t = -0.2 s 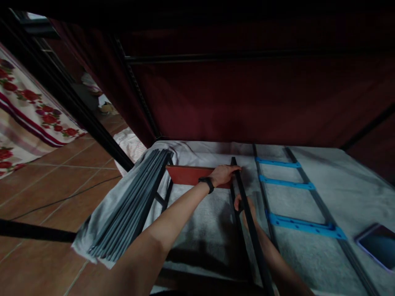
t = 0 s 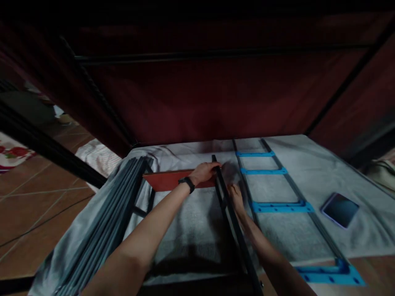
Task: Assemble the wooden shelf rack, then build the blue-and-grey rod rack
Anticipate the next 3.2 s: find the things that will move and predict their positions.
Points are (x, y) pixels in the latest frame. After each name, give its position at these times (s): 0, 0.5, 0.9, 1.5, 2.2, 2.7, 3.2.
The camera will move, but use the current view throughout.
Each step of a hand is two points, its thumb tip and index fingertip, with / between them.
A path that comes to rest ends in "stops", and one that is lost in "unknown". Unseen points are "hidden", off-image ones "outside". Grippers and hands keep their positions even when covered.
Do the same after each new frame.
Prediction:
wooden shelf rack with black metal frame: (173, 180) (180, 178) (182, 176) (181, 177) stops
right hand: (230, 187)/(227, 189) (222, 166)/(220, 168) (223, 165)/(222, 169) (223, 165)/(221, 168) (222, 163)/(218, 167) stops

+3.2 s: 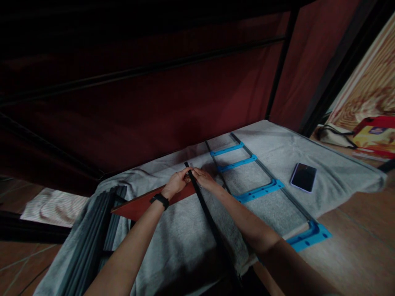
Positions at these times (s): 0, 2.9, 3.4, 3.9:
wooden shelf rack with black metal frame: (148, 201) (168, 201) stops
right hand: (193, 171)/(190, 176) (201, 187)/(199, 189) (199, 188)/(199, 190) (198, 195)/(200, 193)

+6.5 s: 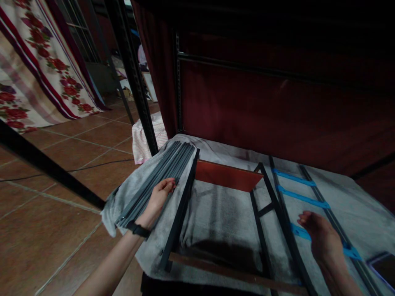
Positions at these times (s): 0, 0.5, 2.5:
left hand: (176, 183)/(176, 181) (193, 177)/(193, 179) (191, 179)/(194, 179)
right hand: (310, 215)/(304, 215) (233, 173)/(230, 166) (227, 171)/(227, 172)

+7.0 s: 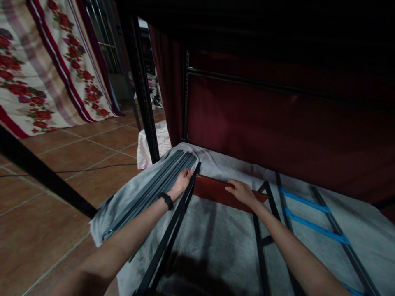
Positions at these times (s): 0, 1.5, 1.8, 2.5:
left hand: (194, 171)/(191, 177) (196, 176)/(198, 176) stops
right hand: (227, 188)/(226, 187) (280, 194)/(274, 195) (275, 194)/(269, 195) (275, 194)/(275, 199)

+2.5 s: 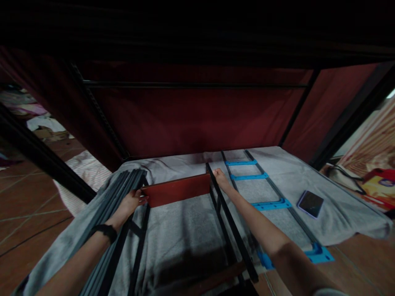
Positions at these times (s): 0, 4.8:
right hand: (214, 171)/(215, 175) (213, 190)/(213, 191)

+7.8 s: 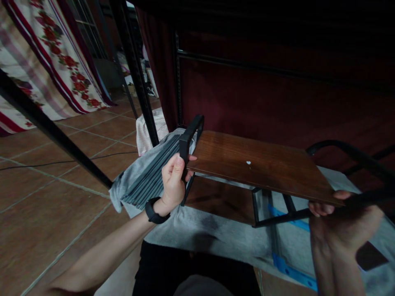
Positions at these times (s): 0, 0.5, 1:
left hand: (179, 158)/(191, 159) (177, 189)/(179, 183) (166, 200)/(168, 191)
right hand: (352, 198)/(340, 199) (338, 192)/(327, 193) (336, 194)/(327, 193)

